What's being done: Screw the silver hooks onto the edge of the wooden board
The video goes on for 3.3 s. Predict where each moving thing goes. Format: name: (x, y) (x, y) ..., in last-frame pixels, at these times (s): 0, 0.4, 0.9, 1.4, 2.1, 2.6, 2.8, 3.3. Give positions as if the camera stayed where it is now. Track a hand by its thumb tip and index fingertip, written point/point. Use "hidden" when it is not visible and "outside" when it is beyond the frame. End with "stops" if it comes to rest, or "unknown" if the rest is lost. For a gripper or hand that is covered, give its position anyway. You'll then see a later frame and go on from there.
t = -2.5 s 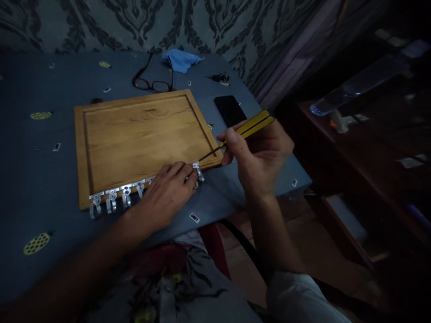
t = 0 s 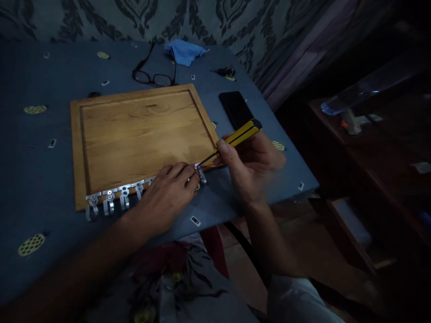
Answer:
yellow and black screwdriver: (232, 141) (225, 143) (214, 143) (237, 143) (238, 152) (241, 158) (242, 160) (245, 169)
right hand: (213, 143)/(220, 147) (206, 145)/(214, 151) (196, 148)/(204, 151) (223, 143)/(225, 149) (221, 152)/(223, 156) (225, 158)/(225, 157) (227, 161)/(227, 160) (230, 168)/(230, 167)

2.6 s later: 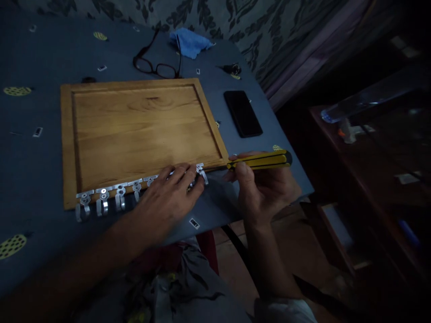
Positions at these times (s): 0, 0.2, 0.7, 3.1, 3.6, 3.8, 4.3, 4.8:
yellow and black screwdriver: (249, 162) (250, 164) (253, 174) hidden hidden (244, 158) (248, 160) (249, 156)
left hand: (191, 193)/(201, 179) (190, 192)/(201, 178) (192, 189)/(201, 179) (17, 156)/(35, 141) (11, 151)/(35, 143) (7, 144)/(32, 143) (2, 143)/(16, 149) (40, 146)/(42, 143)
right hand: (233, 161)/(231, 159) (235, 164)/(234, 163) (237, 172)/(236, 170) unknown

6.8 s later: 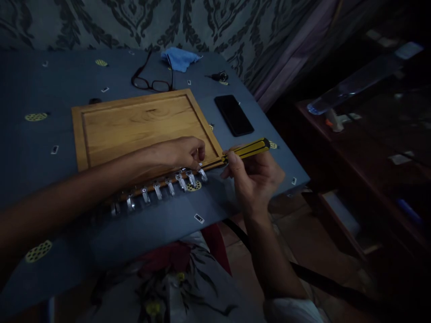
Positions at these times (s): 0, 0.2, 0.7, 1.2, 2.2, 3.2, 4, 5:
yellow and black screwdriver: (240, 153) (241, 153) (240, 154) (243, 155) (240, 157) (246, 184) (235, 190) (239, 191)
left hand: (198, 169)/(201, 162) (198, 168)/(200, 161) (201, 166)/(197, 168) (190, 170)/(191, 175) (198, 183)/(201, 158) (194, 185)/(198, 159) stops
right hand: (225, 152)/(229, 157) (226, 151)/(228, 157) (227, 152)/(229, 156) (226, 153)/(230, 158) (226, 155)/(230, 163) (236, 186)/(244, 180) (229, 192)/(227, 188) (235, 194)/(232, 189)

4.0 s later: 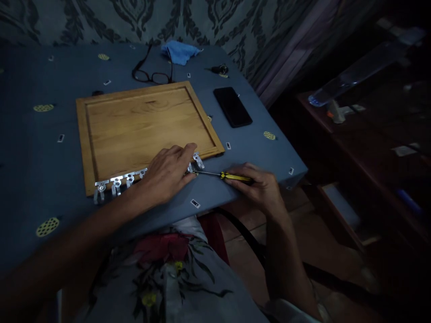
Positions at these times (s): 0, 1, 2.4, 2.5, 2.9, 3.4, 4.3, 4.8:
yellow and black screwdriver: (230, 177) (235, 178) (235, 177) (234, 177) (234, 177) (242, 174) (237, 167) (237, 167)
right hand: (225, 179)/(223, 176) (230, 181)/(228, 177) (230, 181)/(227, 176) (230, 180)/(227, 176) (230, 180)/(227, 176) (237, 177)/(236, 173) (198, 178)/(193, 177) (205, 182)/(199, 185)

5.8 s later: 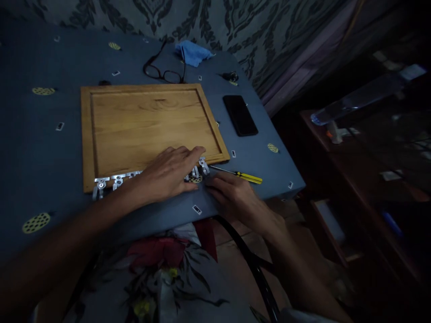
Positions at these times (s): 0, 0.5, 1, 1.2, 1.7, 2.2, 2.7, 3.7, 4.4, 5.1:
right hand: (209, 186)/(205, 191) (214, 183)/(209, 183) (203, 165)/(208, 153) (202, 165)/(206, 153) (200, 164)/(205, 152) (200, 168)/(203, 152) (201, 167)/(205, 153) (198, 161)/(205, 157) (204, 165)/(206, 166) (203, 162)/(206, 166)

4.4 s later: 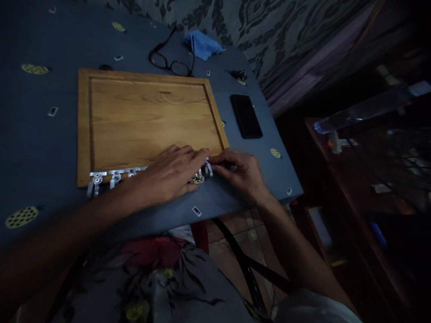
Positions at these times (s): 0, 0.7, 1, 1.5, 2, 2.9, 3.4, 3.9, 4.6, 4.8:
yellow and black screwdriver: (244, 179) (244, 179) (244, 179) (249, 184) (241, 183) (236, 175) (239, 178) (249, 181) (252, 161) (247, 158)
right hand: (208, 165)/(209, 166) (207, 163)/(209, 166) (231, 167)/(230, 164) (246, 187)/(244, 183) (238, 186)/(235, 181) (232, 177)/(230, 173) (234, 181)/(232, 176) (245, 184)/(247, 178) (248, 162)/(249, 161) (243, 160)/(241, 157)

